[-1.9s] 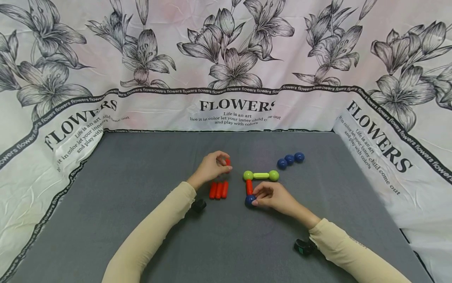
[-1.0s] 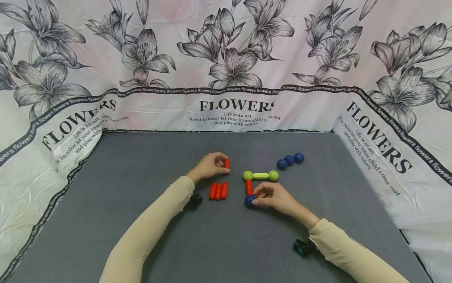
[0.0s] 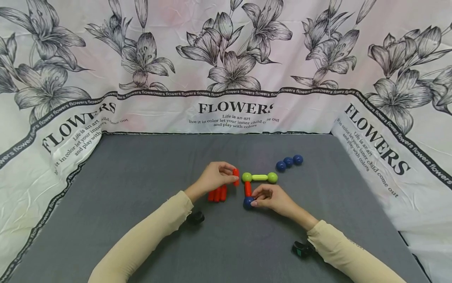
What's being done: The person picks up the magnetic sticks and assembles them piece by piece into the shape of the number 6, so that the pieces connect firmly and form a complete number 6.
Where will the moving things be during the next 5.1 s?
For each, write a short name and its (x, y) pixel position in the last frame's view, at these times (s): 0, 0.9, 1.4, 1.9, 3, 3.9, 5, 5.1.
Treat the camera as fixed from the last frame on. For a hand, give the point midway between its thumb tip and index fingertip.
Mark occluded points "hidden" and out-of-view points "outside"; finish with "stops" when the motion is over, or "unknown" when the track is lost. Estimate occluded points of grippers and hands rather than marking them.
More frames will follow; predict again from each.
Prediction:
red magnetic stick: (236, 177) (246, 220) (249, 219) stops
left hand: (241, 174) (248, 217) (251, 217) (251, 215) (254, 216) stops
right hand: (255, 199) (255, 199) (256, 200) (254, 198) (255, 199) (264, 183) (283, 165) (283, 165)

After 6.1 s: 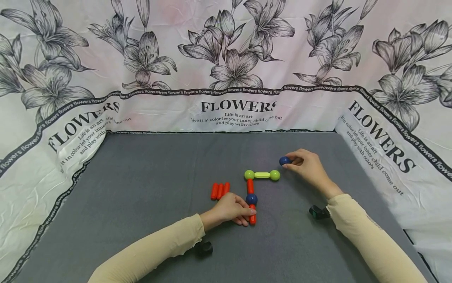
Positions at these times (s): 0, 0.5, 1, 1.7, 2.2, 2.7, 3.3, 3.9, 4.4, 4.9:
blue magnetic ball: (285, 162) (265, 182) (257, 227) (236, 230) (236, 230) (223, 229) (236, 239) (247, 240) (248, 234) (251, 229)
right hand: (287, 162) (269, 182) (259, 224) (258, 234) (242, 236) (234, 236) (239, 237) (248, 240) (251, 234) (254, 230)

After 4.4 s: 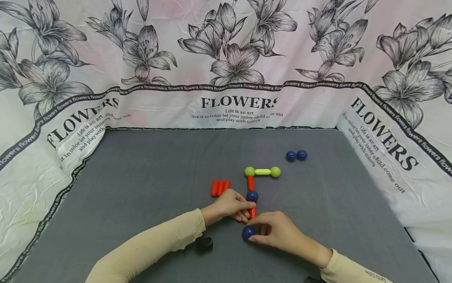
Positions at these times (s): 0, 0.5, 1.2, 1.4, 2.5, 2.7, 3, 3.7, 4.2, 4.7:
red magnetic stick: (253, 211) (253, 211) (253, 210) (253, 207) (251, 189) stops
blue magnetic ball: (249, 233) (252, 228) (254, 226) (254, 224) (252, 202) (250, 198) stops
green, red and blue magnetic assembly: (251, 182) (251, 182) (251, 182) (250, 180) (249, 165) (248, 162) (248, 161) (247, 157) stops
left hand: (257, 209) (257, 208) (256, 208) (256, 208) (252, 204) (250, 200) stops
right hand: (251, 232) (255, 228) (258, 224) (258, 222) (257, 201) (255, 198) (256, 196) (242, 175) (232, 177) (231, 182)

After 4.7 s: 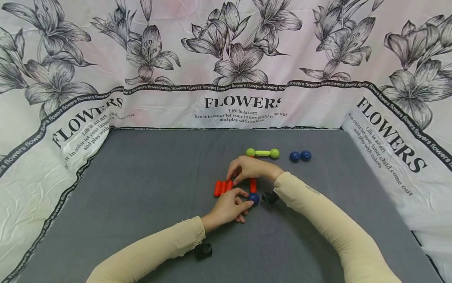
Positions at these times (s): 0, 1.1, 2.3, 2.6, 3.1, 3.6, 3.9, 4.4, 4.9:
red magnetic stick: (230, 186) (229, 186) (240, 172) (252, 168) (268, 170) (269, 173) stops
right hand: (234, 182) (234, 184) (247, 171) (259, 168) (274, 171) (276, 173) stops

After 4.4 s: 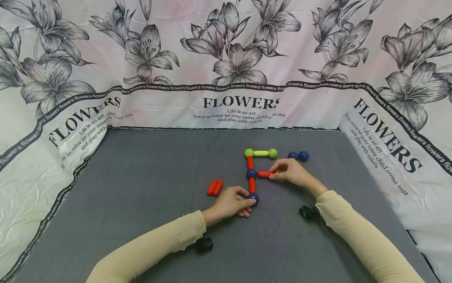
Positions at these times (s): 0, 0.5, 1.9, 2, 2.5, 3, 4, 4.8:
right hand: (273, 175) (272, 175) (260, 166) (255, 165) (230, 170) (219, 176) (216, 181) (217, 180)

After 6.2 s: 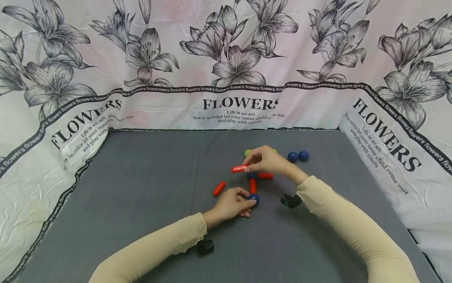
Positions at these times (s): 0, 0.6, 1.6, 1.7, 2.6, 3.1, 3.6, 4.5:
red magnetic stick: (239, 169) (263, 184) (269, 199) stops
right hand: (247, 168) (271, 185) (277, 199) (276, 199) (275, 201) (275, 201) (281, 184) (295, 152)

